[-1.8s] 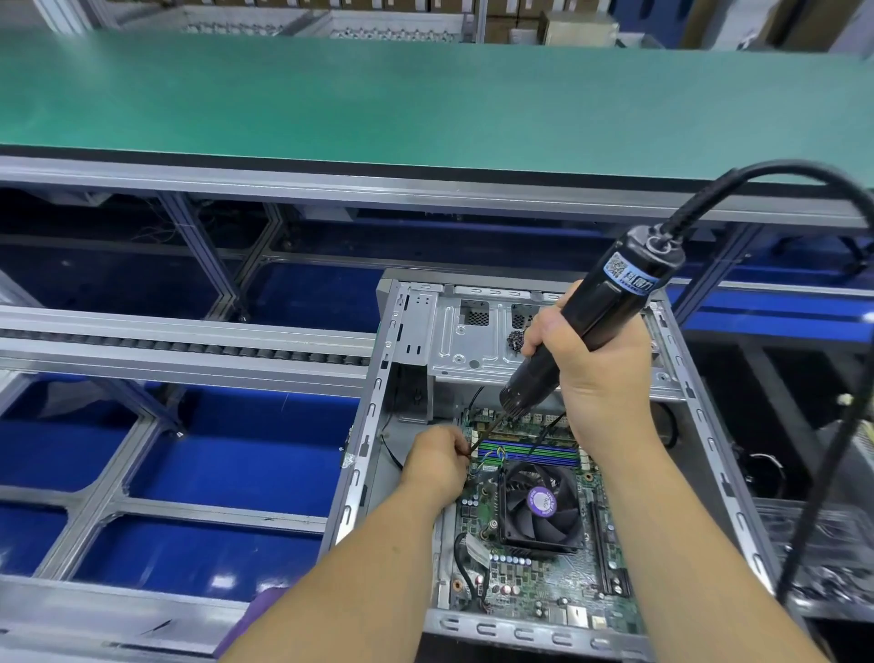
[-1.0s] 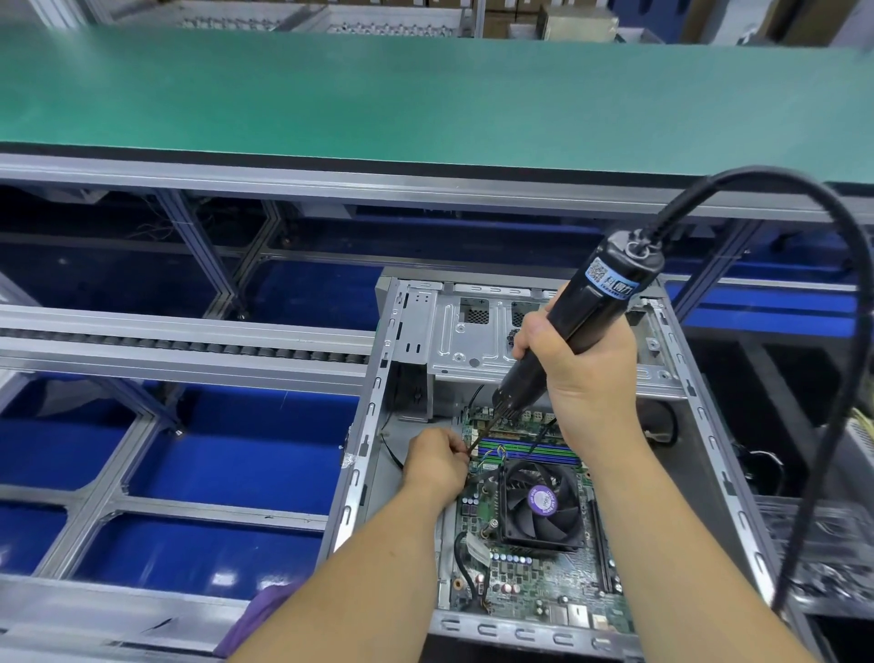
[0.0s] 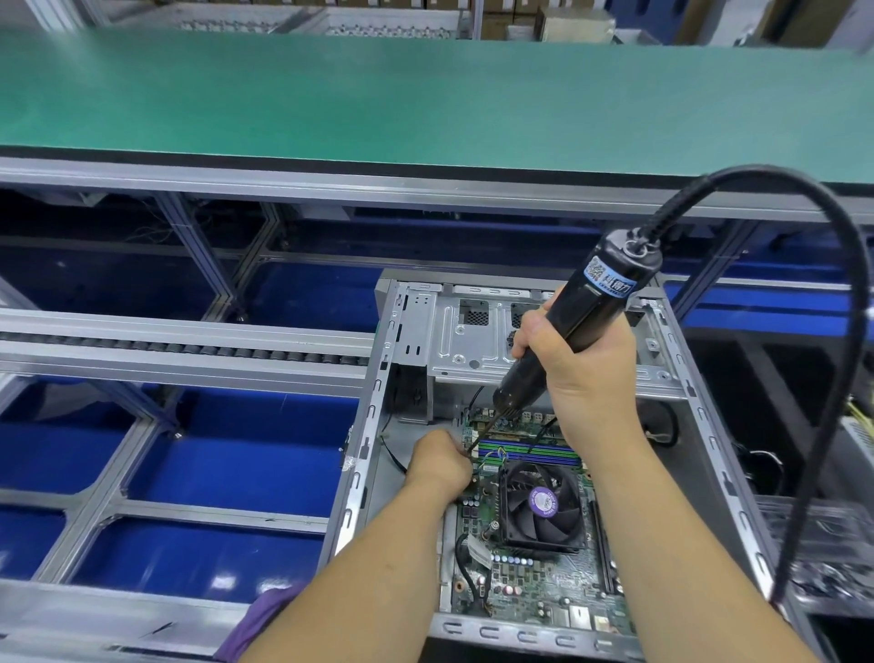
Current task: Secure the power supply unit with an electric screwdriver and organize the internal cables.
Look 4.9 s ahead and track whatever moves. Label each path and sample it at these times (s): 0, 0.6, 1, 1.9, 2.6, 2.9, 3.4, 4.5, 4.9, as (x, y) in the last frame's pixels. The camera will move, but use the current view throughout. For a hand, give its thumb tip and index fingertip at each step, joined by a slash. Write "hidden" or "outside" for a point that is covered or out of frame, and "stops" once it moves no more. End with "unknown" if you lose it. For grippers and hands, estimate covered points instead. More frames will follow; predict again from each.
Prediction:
black electric screwdriver: (576, 316) (580, 316) (585, 317) (545, 330) (516, 343) (501, 349) (512, 355) (538, 331) (575, 326)
left hand: (456, 461)/(462, 457) (458, 459)/(465, 457) (448, 460)/(465, 460) (447, 465)/(444, 466) (446, 469)/(442, 466) (443, 464)/(438, 462) (440, 455)/(445, 462) (452, 470)/(445, 472) (465, 477)/(465, 475)
right hand: (524, 315)/(537, 316) (524, 316)/(540, 323) (531, 318)/(547, 323) (495, 339)/(509, 339) (461, 366)/(481, 360) (452, 370)/(470, 365) (452, 380)/(478, 378) (480, 347)/(499, 346) (516, 339)/(531, 335)

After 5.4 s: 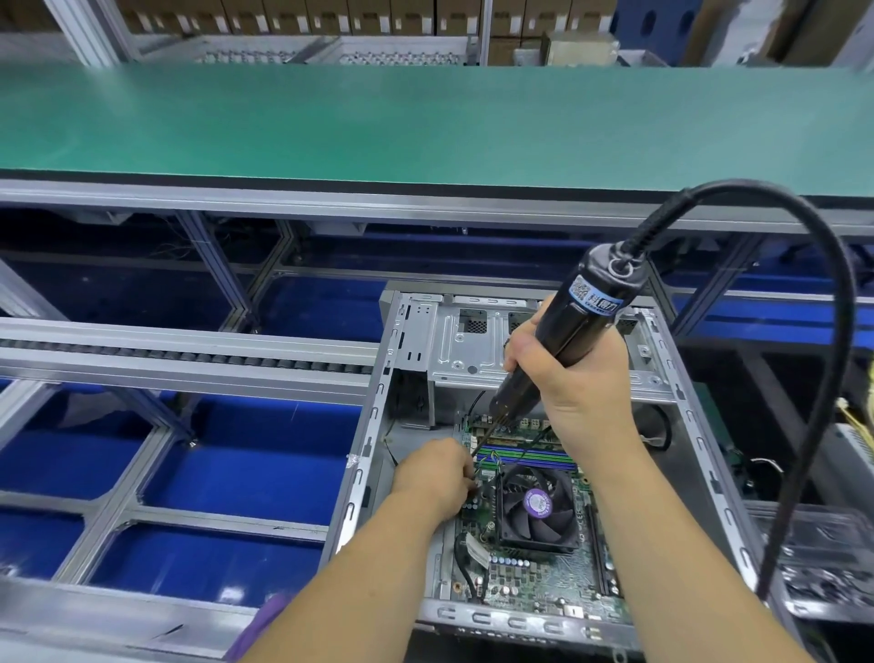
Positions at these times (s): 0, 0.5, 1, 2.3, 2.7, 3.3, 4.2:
black electric screwdriver: (568, 329) (572, 325) (561, 328) (543, 333) (561, 329) (548, 330) (534, 337)
left hand: (465, 480)/(468, 486) (444, 509)/(445, 510) (461, 519)/(450, 514) (458, 517)/(441, 506) (468, 479)/(469, 481) (560, 564)/(564, 479) (558, 561)/(558, 478)
right hand: (512, 338)/(527, 337) (515, 334)/(532, 337) (507, 334)/(522, 338) (490, 344)/(505, 346) (507, 333)/(525, 331) (496, 334)/(509, 340) (484, 344)/(494, 348)

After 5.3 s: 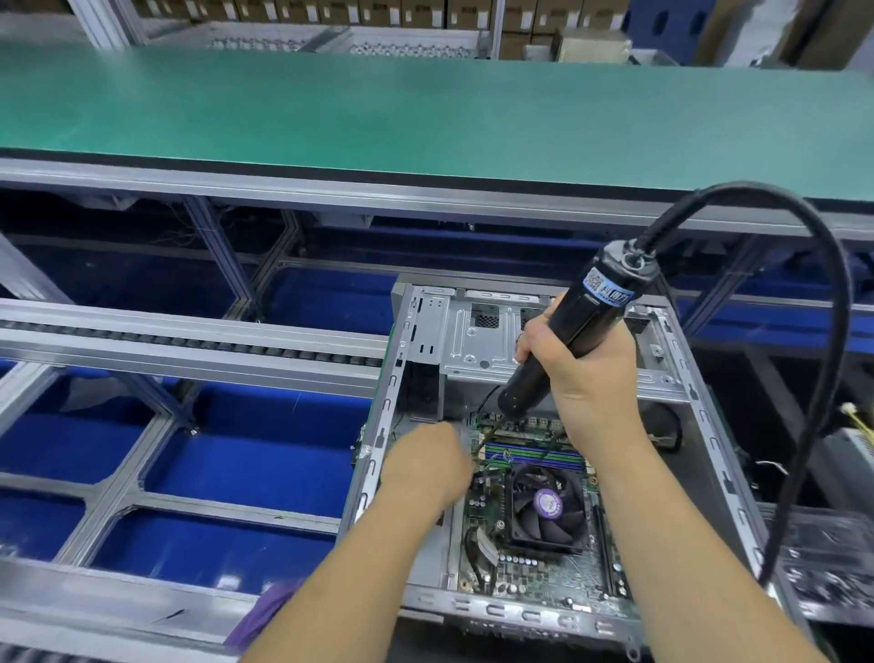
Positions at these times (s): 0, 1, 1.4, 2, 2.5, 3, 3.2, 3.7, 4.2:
black electric screwdriver: (578, 324) (573, 326) (570, 325) (576, 323) (582, 319) (566, 325) (557, 329) (541, 337) (534, 337)
left hand: (453, 449)/(447, 462) (460, 465)/(473, 458) (456, 462)/(469, 460) (459, 461)/(471, 458) (466, 454)/(469, 450) (465, 458)/(473, 457) (465, 461)/(474, 458) (464, 465)/(477, 464) (466, 467)/(470, 465)
right hand: (526, 325)/(538, 323) (522, 327)/(537, 326) (521, 329)/(536, 329) (526, 322)/(539, 324) (531, 318)/(542, 317) (512, 332)/(528, 337) (504, 342)/(516, 349) (487, 354)/(504, 346) (480, 353)/(500, 347)

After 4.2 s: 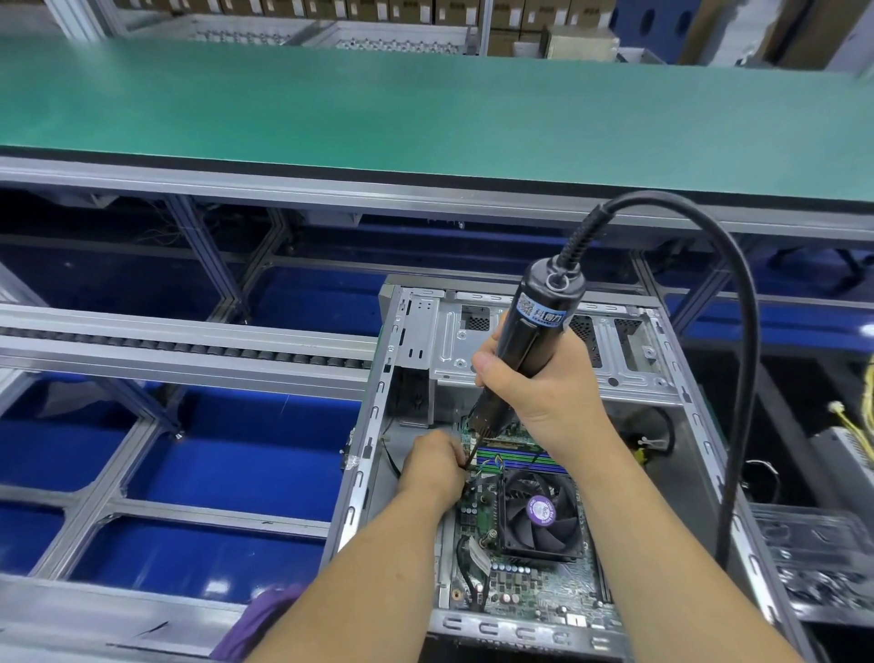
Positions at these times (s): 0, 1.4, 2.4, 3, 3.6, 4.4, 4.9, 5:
black electric screwdriver: (526, 342) (530, 343) (518, 344) (516, 348) (515, 347) (659, 321) (783, 358) (788, 361)
left hand: (457, 472)/(461, 471) (448, 470)/(461, 468) (446, 470)/(461, 471) (443, 468)/(444, 469) (443, 479)/(435, 471) (463, 450)/(462, 457) (505, 351)/(518, 361) (496, 354)/(515, 362)
right hand: (470, 360)/(491, 352) (475, 361)/(493, 352) (465, 364)/(487, 356) (464, 369)/(483, 362) (461, 366)/(478, 361) (580, 321)/(593, 327) (718, 339)/(717, 351) (731, 335)/(722, 353)

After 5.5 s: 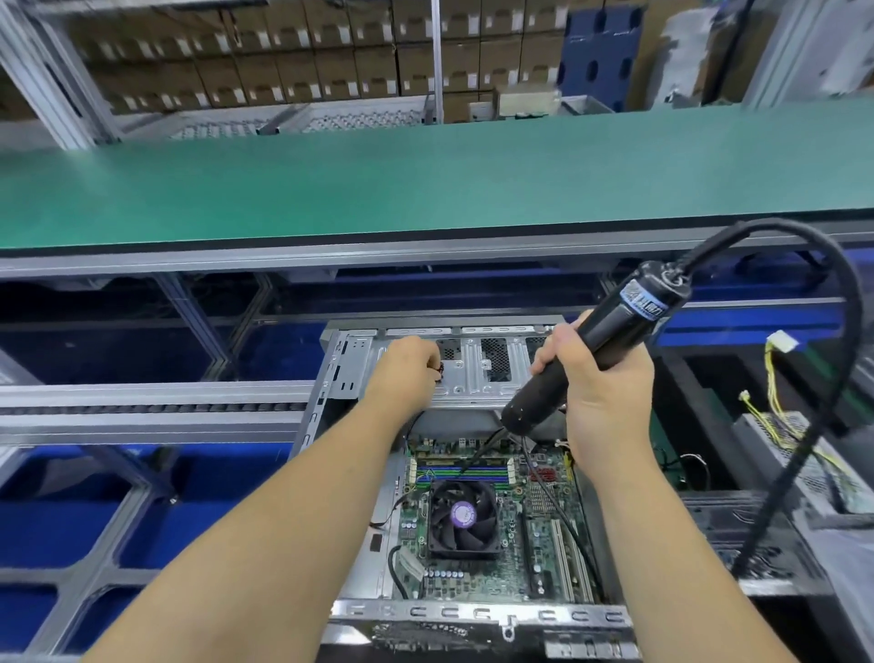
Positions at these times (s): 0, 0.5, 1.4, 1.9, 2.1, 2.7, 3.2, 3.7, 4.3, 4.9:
black electric screwdriver: (597, 343) (604, 344) (605, 339) (626, 339) (665, 351) (685, 359) (687, 336) (679, 337) (659, 334) (582, 347)
small screw: hidden hidden hidden (499, 408) (516, 439) (510, 459) (503, 456) (502, 455) (498, 454) hidden
left hand: (425, 371)/(431, 376) (426, 369)/(430, 375) (411, 369)/(428, 375) (489, 414)/(501, 414) (508, 439)/(518, 442) (500, 462)/(507, 464) (498, 458)/(498, 460) (497, 458)/(494, 457) (494, 458)/(497, 452) (515, 475)/(510, 473)
right hand: (558, 330)/(560, 347) (565, 327)/(568, 344) (567, 314)/(581, 326) (590, 313)/(597, 329) (624, 323)/(636, 336) (646, 330)/(660, 346) (647, 309)/(663, 321) (640, 309)/(651, 322) (608, 313)/(616, 327) (527, 359)/(545, 361)

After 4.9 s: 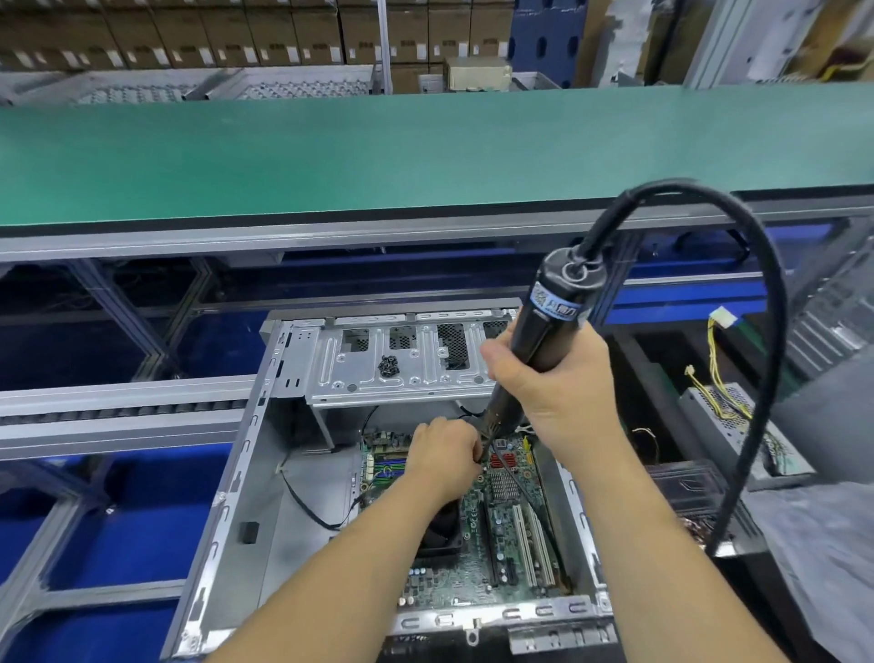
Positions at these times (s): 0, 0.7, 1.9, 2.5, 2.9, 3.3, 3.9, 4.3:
black electric screwdriver: (542, 335) (541, 346) (529, 351) (521, 362) (519, 367) (521, 366) (522, 364) (579, 330)
left hand: (475, 463)/(471, 463) (457, 460)/(461, 459) (464, 483)/(452, 483) (466, 489)/(454, 488) (464, 489)/(454, 489) (464, 487)/(456, 487) (462, 486)/(452, 491) (447, 395)/(440, 409)
right hand: (485, 351)/(504, 350) (490, 354)/(511, 357) (480, 360)/(503, 362) (467, 376)/(493, 371) (469, 384)/(484, 381) (474, 378)/(495, 380) (475, 378)/(493, 381) (519, 325)/(536, 337)

